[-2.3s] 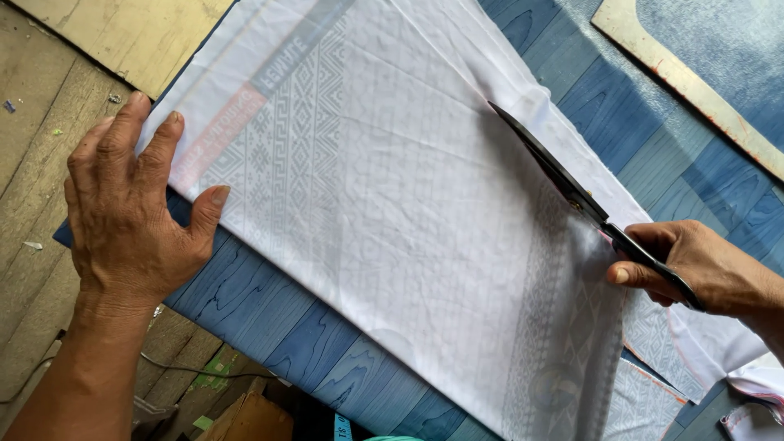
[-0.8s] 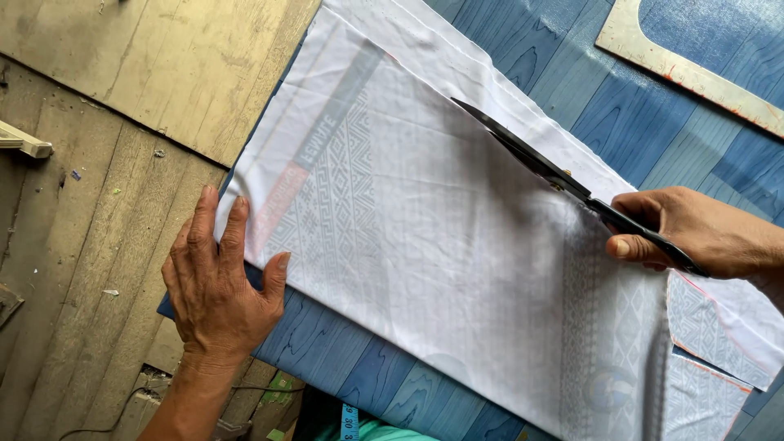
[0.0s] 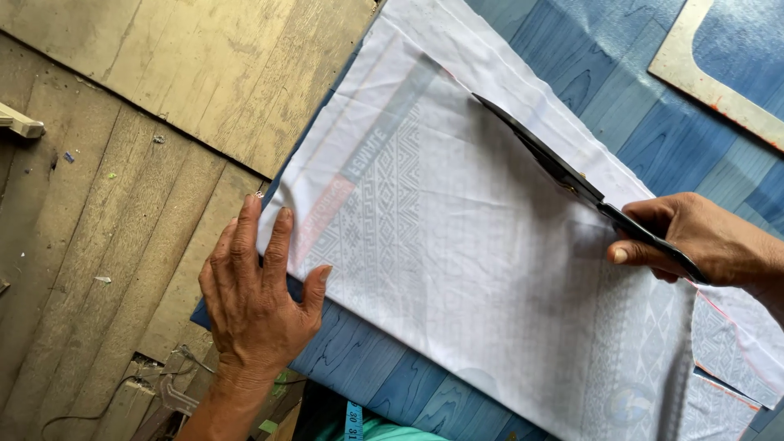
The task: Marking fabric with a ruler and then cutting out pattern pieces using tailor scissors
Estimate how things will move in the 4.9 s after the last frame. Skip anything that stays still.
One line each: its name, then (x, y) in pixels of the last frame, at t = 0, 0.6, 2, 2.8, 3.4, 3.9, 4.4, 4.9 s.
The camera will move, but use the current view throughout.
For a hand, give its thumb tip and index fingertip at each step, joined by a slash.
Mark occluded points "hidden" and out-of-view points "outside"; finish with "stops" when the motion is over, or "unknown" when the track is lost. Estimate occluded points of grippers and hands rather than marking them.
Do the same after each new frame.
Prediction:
black tailor scissors: (578, 186) (559, 165) (582, 193) (373, 403) (256, 406) (245, 376) (228, 350) (228, 344)
folded white patterned fabric panel: (490, 251) (490, 251) (490, 251) (490, 251) (490, 251) (427, 292) (412, 276) (411, 278)
left hand: (326, 266)/(283, 211) (323, 264)/(281, 209) (324, 299)/(283, 232) (225, 245)/(228, 209) (244, 254)/(241, 249) (227, 272)/(257, 242) (249, 238)/(252, 240) (256, 233)/(260, 239)
right hand: (601, 252)/(638, 263) (581, 234)/(617, 243) (575, 257)/(663, 275) outside outside outside (146, 412)/(161, 415) (143, 396)/(164, 418)

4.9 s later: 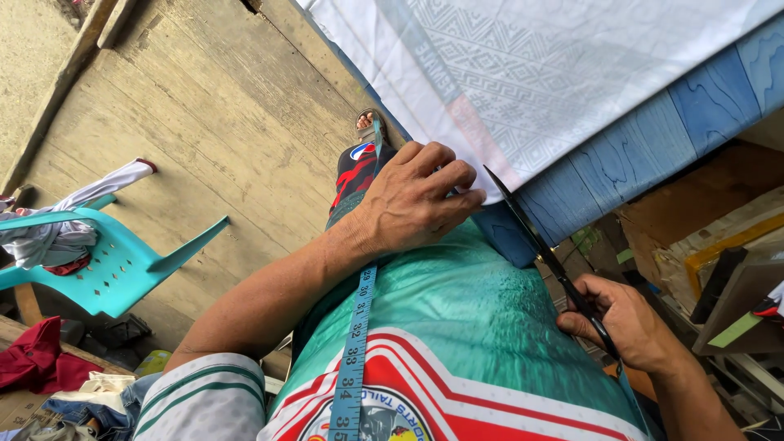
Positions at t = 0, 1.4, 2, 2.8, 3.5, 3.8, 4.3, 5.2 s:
black tailor scissors: (546, 255) (533, 241) (521, 214) (504, 178) (484, 138) (479, 130) (469, 119) (456, 94)
folded white patterned fabric panel: (588, 55) (590, 29) (593, 6) outside outside outside outside outside
left hand: (476, 195)/(483, 194) (464, 192)/(476, 188) (464, 190)/(468, 188) (461, 191)/(467, 190) (462, 192)/(461, 193) (460, 187)/(455, 195) (461, 191)/(456, 198) (401, 119)/(424, 118)
right hand: (556, 321)/(582, 317) (543, 308)/(571, 311) (530, 284)/(554, 289) (514, 250)/(535, 252) (499, 207)/(517, 218) (487, 199)/(514, 211) (480, 186)/(510, 207) (491, 167)/(494, 193)

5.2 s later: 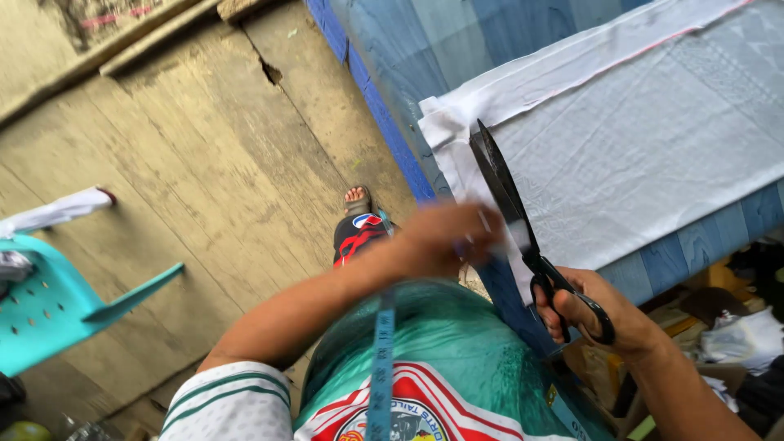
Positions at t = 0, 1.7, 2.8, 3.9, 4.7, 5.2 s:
black tailor scissors: (523, 235) (648, 320) (730, 311) outside outside outside
long white fabric offcut: (564, 67) outside outside outside outside outside
left hand: (475, 241)/(492, 244) outside outside outside outside outside
right hand: (560, 298)/(539, 309) (644, 369)/(621, 356) (705, 341)/(687, 340) outside outside outside

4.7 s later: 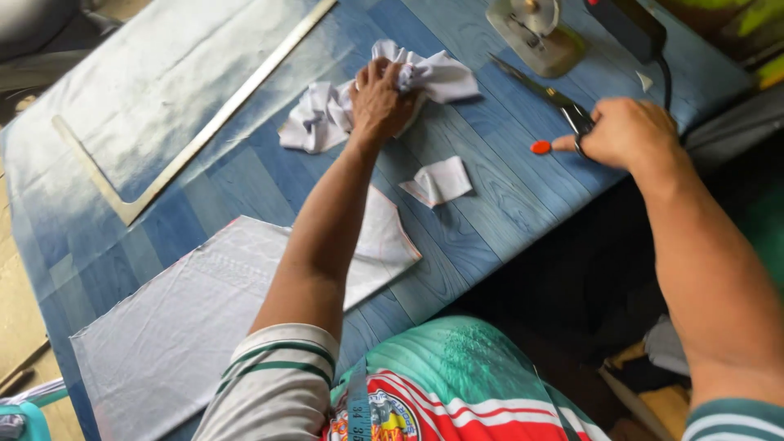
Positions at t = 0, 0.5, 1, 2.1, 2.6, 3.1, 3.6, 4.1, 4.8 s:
folded white patterned fabric panel: (245, 294) (245, 294) (245, 294) (245, 294) (245, 294) (232, 308) (223, 301) stops
long white fabric offcut: (380, 88) (356, 89) (380, 98) (672, 183) (681, 202) hidden hidden hidden hidden
left hand: (423, 90)/(404, 63) (351, 37)/(346, 33) (385, 92)/(386, 68) (552, 193)/(586, 144) (482, 177)/(498, 171) (336, 202)/(342, 194) (375, 175)/(381, 160) (367, 165)/(372, 167) (371, 165)/(371, 164)
right hand: (545, 145)/(596, 127) (519, 123)/(540, 94) (398, 52)/(385, 59) (690, 193)/(726, 172) (656, 195)/(671, 195) (657, 246)/(652, 237) (436, 222)/(431, 199) (427, 228)/(424, 216) (429, 259)/(426, 243)

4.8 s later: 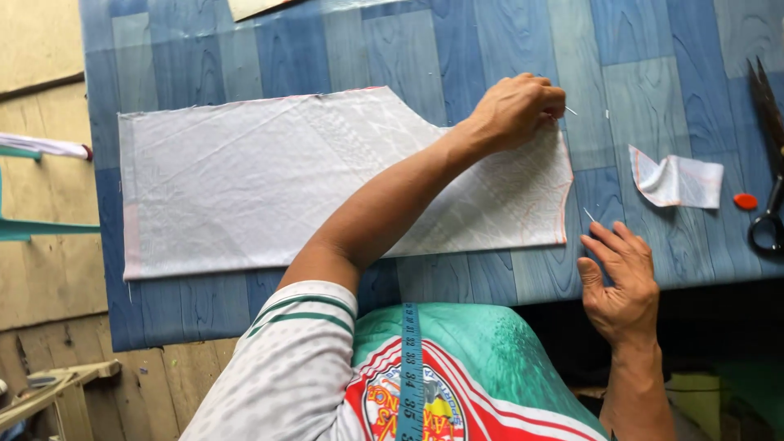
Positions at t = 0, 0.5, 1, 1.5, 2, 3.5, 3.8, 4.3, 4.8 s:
folded white patterned fabric panel: (325, 178) (331, 176) (332, 177) (324, 179) (334, 180) (323, 172) (390, 215) (334, 179) (344, 204)
left hand: (548, 118)/(551, 117) (546, 114)/(555, 110) (551, 114)/(560, 112) (471, 119)/(468, 127) (552, 116)/(557, 109) (548, 116)/(550, 118) (521, 157)/(525, 155) (524, 185)/(517, 182) (558, 221)/(549, 215)
right hand: (583, 257)/(585, 239) (586, 240)/(588, 234) (588, 240)/(590, 235) (588, 240)/(589, 234) (590, 243)/(590, 238) (593, 240)/(595, 236) (564, 231)/(584, 215) (509, 263)/(499, 255) (523, 269)/(511, 264)

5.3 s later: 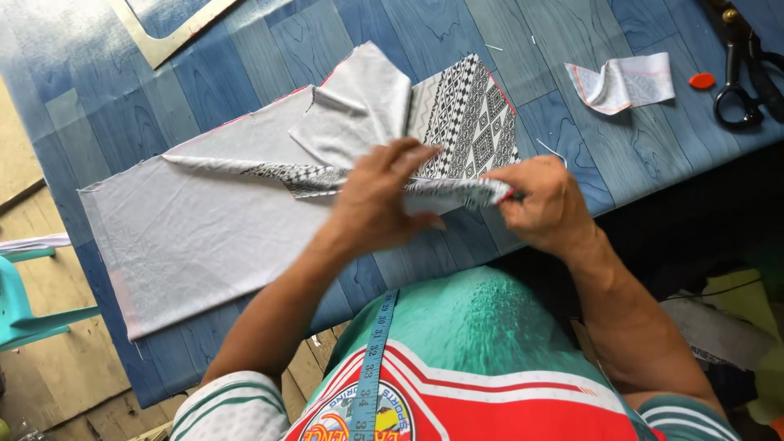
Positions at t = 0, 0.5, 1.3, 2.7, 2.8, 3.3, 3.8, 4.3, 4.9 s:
black tailor scissors: (731, 20) (731, 20) (731, 20) (733, 80) (743, 88) (548, 304) (520, 289) (513, 276) (517, 275)
folded white patterned fabric panel: (294, 208) (302, 185) (295, 172) (313, 208) stops
left hand: (429, 202)/(428, 137) (451, 156)/(457, 123) (454, 72)/(453, 78) (468, 172)/(485, 144) (469, 172)/(489, 141) (461, 182)/(485, 135) (465, 195)/(494, 130) stops
right hand: (495, 192)/(482, 180) (504, 185)/(500, 170) (499, 195)/(503, 183) (715, 104)/(737, 88) (722, 111)/(731, 101) (570, 402)/(561, 378) (565, 375)/(539, 370) (528, 375)/(530, 368) (534, 377)/(534, 365)

